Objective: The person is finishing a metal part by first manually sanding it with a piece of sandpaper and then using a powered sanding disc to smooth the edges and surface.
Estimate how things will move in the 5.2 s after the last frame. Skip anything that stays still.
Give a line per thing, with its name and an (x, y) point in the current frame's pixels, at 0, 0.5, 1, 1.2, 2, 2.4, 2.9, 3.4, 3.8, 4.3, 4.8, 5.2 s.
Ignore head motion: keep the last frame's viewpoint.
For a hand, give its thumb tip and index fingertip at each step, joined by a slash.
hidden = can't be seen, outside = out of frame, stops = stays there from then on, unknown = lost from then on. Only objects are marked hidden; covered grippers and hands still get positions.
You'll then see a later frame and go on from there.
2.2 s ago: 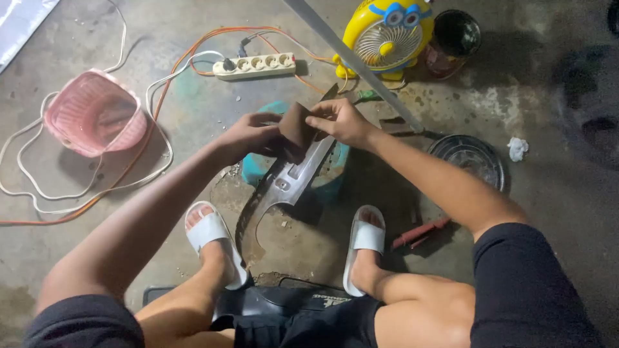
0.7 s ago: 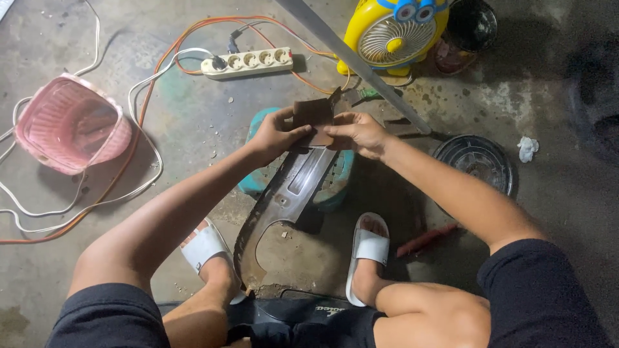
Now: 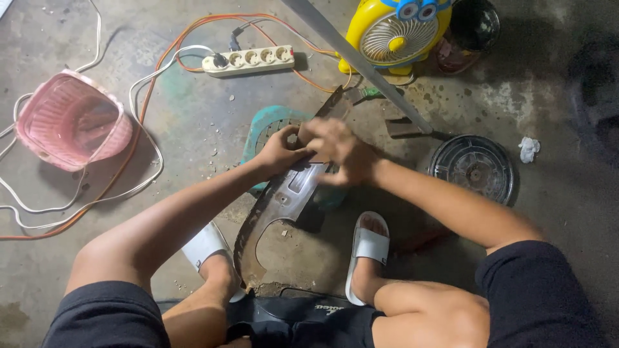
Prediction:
brown sandpaper piece: (317, 145) (312, 154) (317, 140) (307, 162) (319, 141) (332, 121) (319, 134) (317, 138) (335, 116) (338, 112) (323, 131) (345, 104)
long curved metal part: (292, 188) (288, 188) (286, 189) (284, 188) (280, 190) stops
left hand: (311, 148)/(306, 134) (295, 149)/(294, 134) (282, 177)/(289, 152) (280, 171)/(288, 149) stops
right hand: (310, 179)/(307, 147) (317, 157)/(306, 148) (339, 150)/(311, 137) (320, 170)/(298, 163) (324, 154)/(308, 149) (338, 131)/(317, 124) (314, 143)/(303, 134) (308, 149)/(297, 146) (331, 128)/(316, 116) (327, 132)/(320, 115) (324, 145)/(308, 129) (344, 123)/(330, 102)

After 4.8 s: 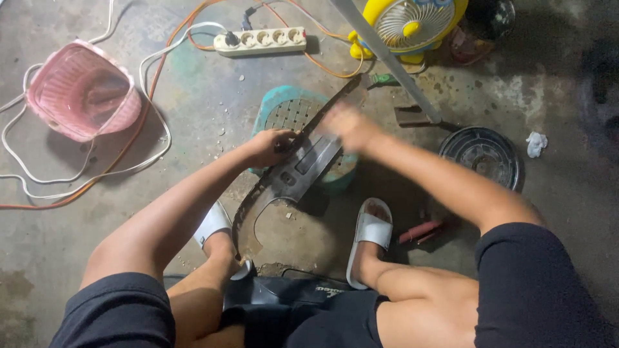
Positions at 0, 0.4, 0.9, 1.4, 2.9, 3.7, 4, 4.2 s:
brown sandpaper piece: (335, 118) (358, 92) (330, 124) (365, 86) (336, 118) (366, 88) (350, 102) (343, 110)
right hand: (335, 133)/(320, 116) (356, 111)/(343, 90) (332, 141)/(311, 124) (364, 105)/(361, 80) (323, 134)/(317, 117) (346, 103)/(348, 86) (334, 118)/(334, 102) (322, 126)/(323, 109)

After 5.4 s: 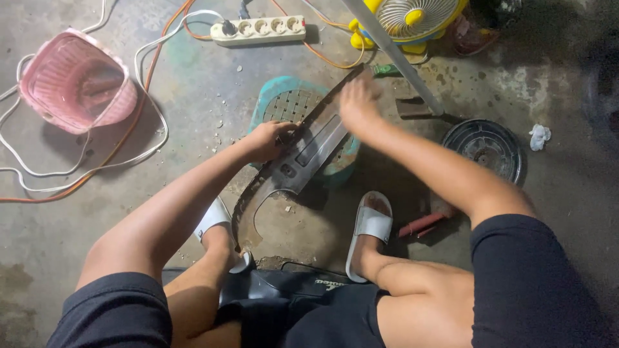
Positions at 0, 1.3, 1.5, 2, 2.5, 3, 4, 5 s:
brown sandpaper piece: (364, 86) (339, 106) (365, 86) (367, 88) (346, 103) (340, 103) (344, 104) (326, 120)
right hand: (344, 100)/(347, 84) (330, 126)/(322, 108) (350, 101)/(349, 83) (349, 107)/(351, 90) (329, 116)/(329, 99) (318, 118)/(321, 103) (322, 116)/(325, 102) (305, 138)/(305, 124)

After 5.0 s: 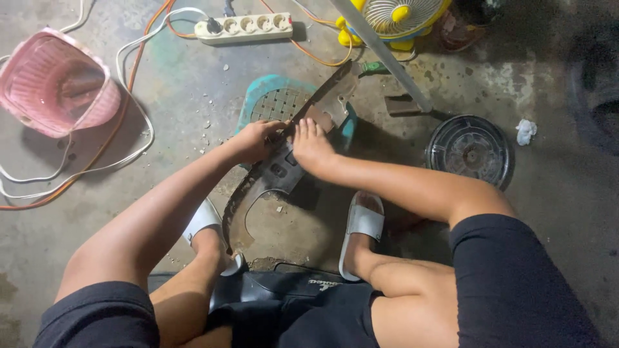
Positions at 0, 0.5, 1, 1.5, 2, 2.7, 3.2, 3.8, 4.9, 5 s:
brown sandpaper piece: (317, 120) (342, 94) (327, 106) (312, 123) (337, 93) (320, 116) (348, 89) (319, 122) (324, 112) (328, 110)
right hand: (297, 139)/(297, 124) (318, 110)/(321, 95) (310, 120)/(307, 114) (297, 147)/(292, 139) (319, 113)/(318, 102) (301, 134)/(296, 122) (326, 102)/(324, 89) (292, 139)/(295, 129) (303, 130)/(300, 116) (307, 125)/(305, 113)

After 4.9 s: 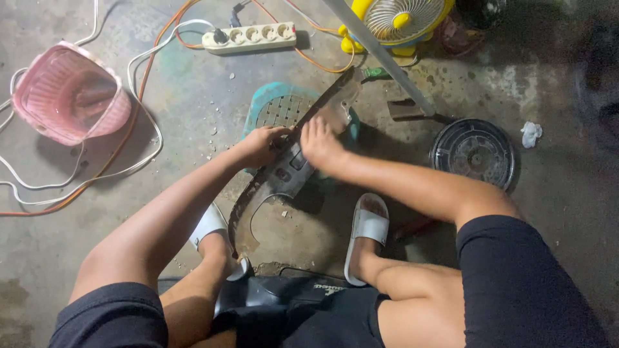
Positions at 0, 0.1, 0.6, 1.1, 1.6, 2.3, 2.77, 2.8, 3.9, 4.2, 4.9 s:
brown sandpaper piece: (328, 119) (332, 117) (349, 95) (325, 121) (328, 115) (317, 128) (319, 123) (327, 116) (316, 127) (327, 114) (340, 102)
right hand: (307, 136)/(305, 123) (311, 131)/(309, 120) (324, 109)/(328, 98) (307, 140)/(302, 129) (311, 134)/(305, 124) (304, 149)/(298, 140) (305, 140)/(303, 134) (308, 135)/(306, 130) (300, 149)/(297, 141) (309, 132)/(306, 122) (316, 115)/(319, 106)

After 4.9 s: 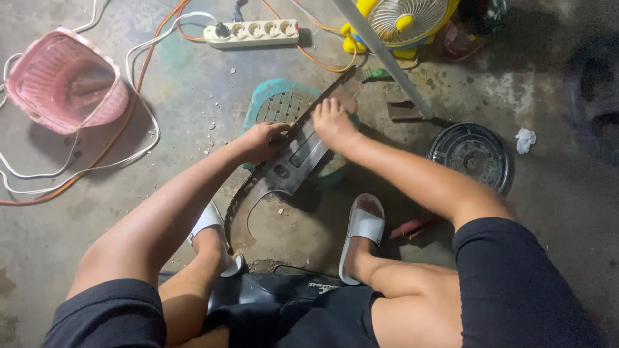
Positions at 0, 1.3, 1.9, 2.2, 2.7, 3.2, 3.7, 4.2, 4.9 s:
brown sandpaper piece: (341, 101) (323, 122) (340, 105) (354, 91) (368, 83) (373, 100) (377, 106) (377, 107) (384, 116)
long curved metal part: (289, 163) (290, 165) (291, 165) (291, 165) (292, 166) (281, 165) (276, 159) (283, 153) (280, 158)
left hand: (284, 145)/(291, 128) (283, 148)/(291, 131) (284, 148)/(293, 131) (287, 146)/(294, 131) (283, 149)/(293, 131) (271, 144)/(285, 128) (274, 143)/(282, 128) (282, 141)/(286, 128) (272, 125)/(278, 115)
right hand: (317, 113)/(320, 105) (306, 145)/(299, 134) (320, 122)/(317, 112) (328, 105)/(330, 96) (368, 95)/(356, 82) (382, 106)/(357, 96) (391, 110)/(364, 98) (393, 111)/(369, 98) (400, 120)/(376, 106)

